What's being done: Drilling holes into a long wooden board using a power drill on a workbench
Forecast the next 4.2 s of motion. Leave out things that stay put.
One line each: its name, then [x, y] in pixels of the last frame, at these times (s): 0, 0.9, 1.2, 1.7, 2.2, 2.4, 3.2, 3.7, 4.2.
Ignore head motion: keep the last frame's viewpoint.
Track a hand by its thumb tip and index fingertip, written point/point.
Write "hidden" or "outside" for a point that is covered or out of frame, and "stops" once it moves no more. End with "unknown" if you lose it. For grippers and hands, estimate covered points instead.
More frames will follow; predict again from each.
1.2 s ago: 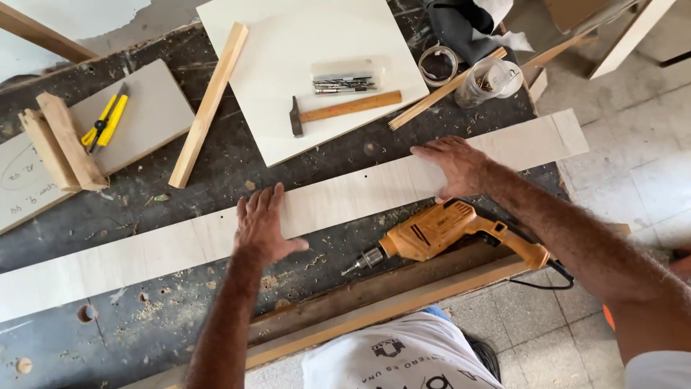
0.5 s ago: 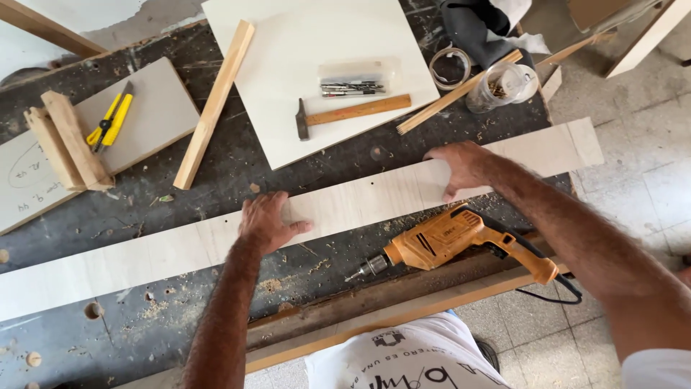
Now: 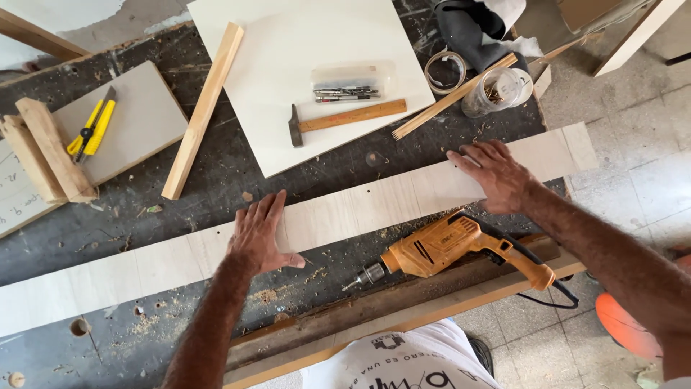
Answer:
long pale wooden board: [300, 225] [301, 229] [303, 239] [310, 250] [307, 252] [310, 241] [309, 244] [308, 238] [306, 238]
left hand: [306, 266]/[284, 191] [194, 228]/[177, 238] [176, 252]/[186, 254] [180, 270]/[179, 277] [179, 263]/[179, 270] [195, 255]/[194, 264] [199, 237]/[182, 266] [191, 234]/[178, 249] [183, 254]/[176, 243]
right hand: [477, 204]/[449, 154] [479, 141]/[501, 143] [510, 139]/[543, 138] [526, 150]/[533, 152] [514, 155]/[529, 159] [502, 153]/[523, 153] [514, 150]/[523, 153] [502, 141]/[523, 149] [540, 161]/[533, 147]

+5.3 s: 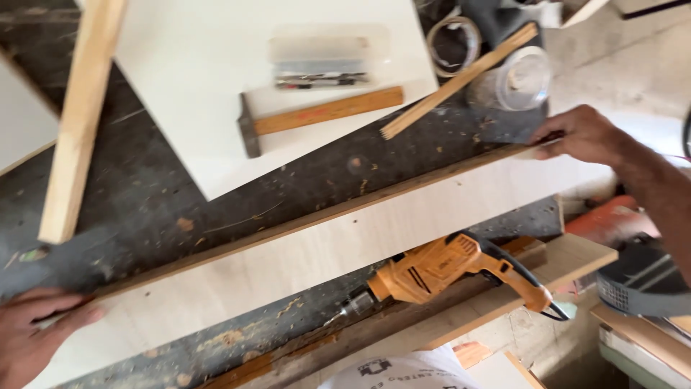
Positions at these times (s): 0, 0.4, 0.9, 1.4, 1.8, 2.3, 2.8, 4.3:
long pale wooden board: [275, 277] [276, 271] [280, 266] [279, 261] [274, 265] [278, 258] [265, 258] [271, 266]
left hand: [97, 308]/[87, 297] [165, 279]/[161, 270] [290, 202]/[277, 234] [279, 200]/[269, 235] [283, 200]/[272, 233] [286, 195]/[277, 219] [292, 197]/[280, 211] [285, 199]/[275, 224]
right hand: [539, 157]/[531, 141] [532, 155]/[525, 139] [527, 153]/[523, 137] [519, 89]/[509, 92] [486, 95]/[506, 91] [524, 79]/[511, 65] [361, 210]/[364, 209] [476, 259]/[458, 269]

